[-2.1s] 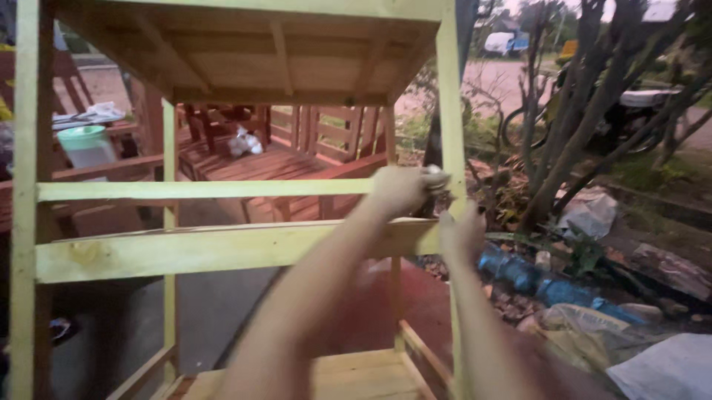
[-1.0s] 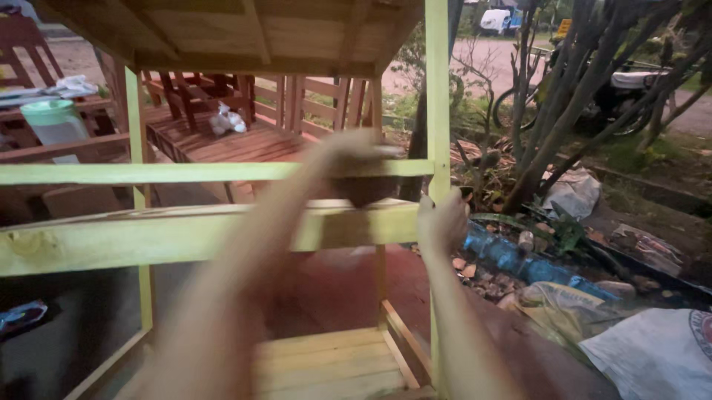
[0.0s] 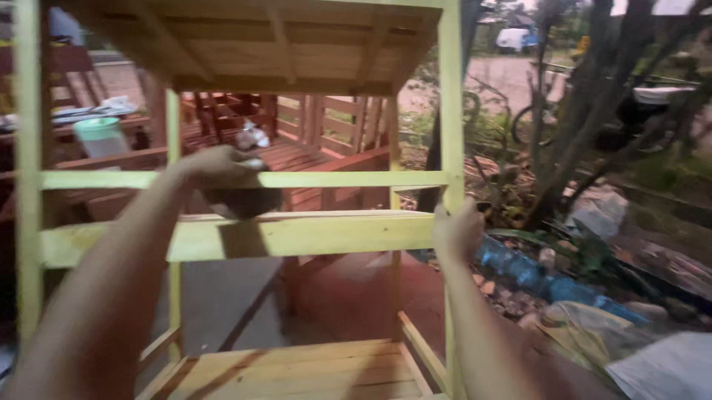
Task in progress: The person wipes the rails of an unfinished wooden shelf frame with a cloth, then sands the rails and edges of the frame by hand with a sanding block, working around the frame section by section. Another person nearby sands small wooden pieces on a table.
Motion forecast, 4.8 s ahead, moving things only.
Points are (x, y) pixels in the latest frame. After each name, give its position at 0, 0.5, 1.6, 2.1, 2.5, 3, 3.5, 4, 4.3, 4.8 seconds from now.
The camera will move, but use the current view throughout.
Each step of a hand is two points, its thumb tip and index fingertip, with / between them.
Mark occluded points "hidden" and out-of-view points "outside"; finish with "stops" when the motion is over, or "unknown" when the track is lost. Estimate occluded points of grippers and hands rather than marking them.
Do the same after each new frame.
folded sandpaper sheet: (245, 167) (416, 178) (339, 171) (419, 171) (304, 168) (226, 174) (364, 169) (123, 168) (312, 166) (132, 226)
left hand: (286, 168)/(291, 163) (421, 182)/(419, 180) (353, 180)/(365, 164) (430, 183)/(442, 171) (324, 174)/(328, 170) (235, 183)/(255, 167) (360, 183)/(371, 177) (153, 167)/(160, 153) (325, 169)/(324, 155) (47, 209)/(52, 197)
right hand: (439, 202)/(460, 202) (444, 205)/(463, 200) (443, 203)/(459, 198) (447, 199)/(461, 195) (446, 201)/(464, 197) (449, 204)/(466, 200) (416, 203)/(437, 169) (382, 178)/(383, 162) (385, 178)/(387, 162) (270, 200)/(283, 160)

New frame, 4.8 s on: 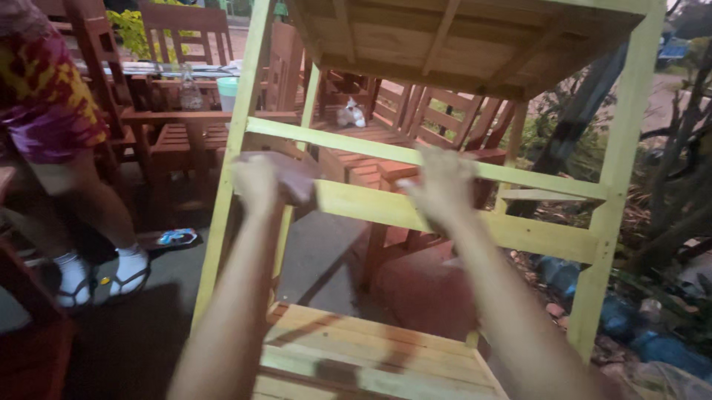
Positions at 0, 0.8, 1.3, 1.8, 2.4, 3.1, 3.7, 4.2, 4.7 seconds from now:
folded sandpaper sheet: (289, 178) (350, 168) (342, 164) (337, 158) (364, 163) (361, 163) (491, 185) (330, 158) (290, 146)
left hand: (240, 151)/(241, 142) (313, 129)/(334, 122) (319, 127)/(335, 122) (294, 122)/(306, 119) (343, 133)/(347, 129) (287, 148)/(279, 164) (289, 147)/(280, 169) (286, 155)/(283, 165) (286, 164)/(282, 162)
right hand: (405, 181)/(424, 145) (392, 193)/(410, 145) (381, 206)/(411, 145) (380, 207)/(411, 146) (406, 169)/(407, 159) (368, 129)/(362, 123) (488, 152)/(475, 142) (365, 124)/(339, 112) (327, 106)/(302, 89)

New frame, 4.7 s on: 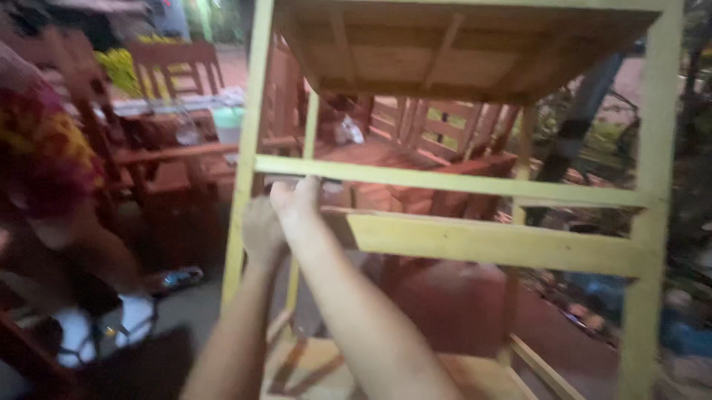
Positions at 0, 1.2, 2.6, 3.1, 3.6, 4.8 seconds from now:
folded sandpaper sheet: (303, 181) (586, 210) (535, 204) (401, 194) (535, 201) (324, 186)
left hand: (301, 201)/(295, 199) (317, 184)/(310, 200) (365, 198)/(355, 211) (362, 200)/(355, 214) (364, 199)/(356, 214) (324, 205)/(314, 194)
right hand: (338, 136)/(310, 121) (618, 179)/(587, 169) (565, 180)/(539, 174) (431, 167)/(412, 159) (555, 172)/(537, 162) (344, 146)/(329, 137)

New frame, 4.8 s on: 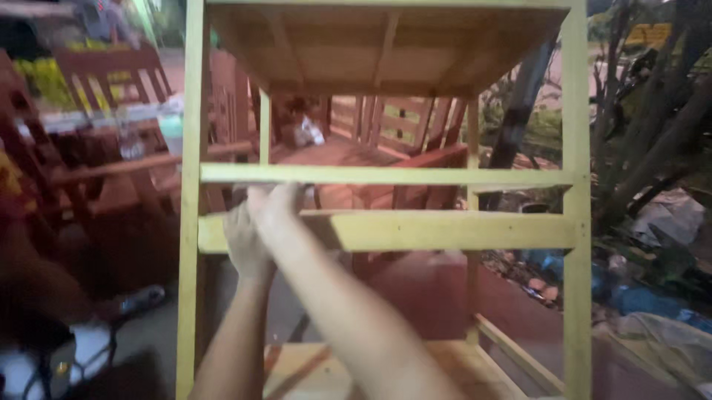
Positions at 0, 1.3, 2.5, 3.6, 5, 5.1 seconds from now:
folded sandpaper sheet: (278, 189) (427, 211) (495, 173) (431, 174) (399, 177) (316, 175)
left hand: (280, 208)/(269, 198) (396, 251)/(396, 181) (473, 201)/(509, 191) (407, 208)/(442, 191) (378, 200)/(403, 169) (300, 205)/(319, 192)
right hand: (294, 148)/(280, 140) (440, 197)/(433, 189) (550, 196)/(575, 173) (553, 191)/(568, 181) (455, 167)/(459, 169) (459, 167)/(461, 171)

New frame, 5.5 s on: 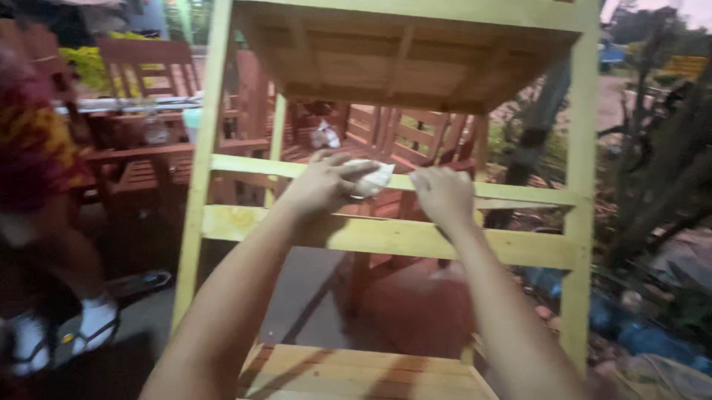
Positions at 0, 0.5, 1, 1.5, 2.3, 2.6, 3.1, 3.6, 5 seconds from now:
folded sandpaper sheet: (368, 177) (330, 161) (306, 155) (189, 173) (213, 150) (217, 153) (244, 156) (315, 161) (331, 164)
left hand: (352, 204)/(368, 200) (337, 192)/(348, 182) (326, 181)/(339, 158) (227, 170)/(217, 173) (224, 180)/(242, 172) (241, 180)/(252, 168) (259, 192)/(260, 181) (322, 195)/(336, 184) (356, 178)/(362, 170)

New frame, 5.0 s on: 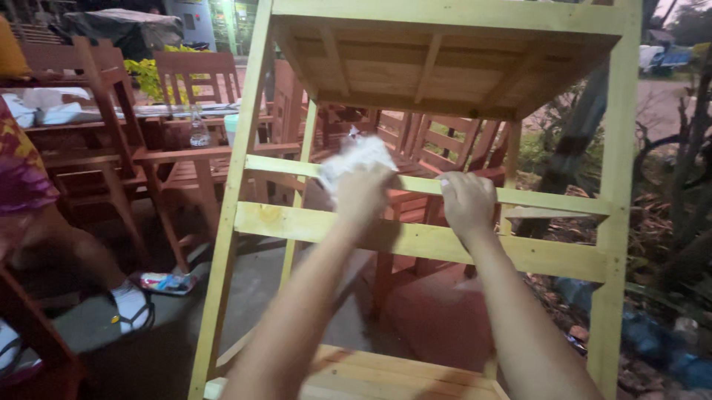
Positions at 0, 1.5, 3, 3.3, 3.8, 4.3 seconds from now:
folded sandpaper sheet: (356, 167) (287, 168) (424, 175) (419, 177) (271, 163) (545, 185)
left hand: (379, 181)/(386, 173) (318, 149)/(321, 150) (440, 184)/(441, 186) (450, 180)/(448, 183) (305, 151)/(306, 150) (583, 207)/(576, 209)
right hand: (444, 180)/(439, 179) (440, 187)/(439, 182) (531, 209)/(546, 194) (535, 207)/(549, 189) (537, 209)/(558, 190) (590, 223)/(619, 208)

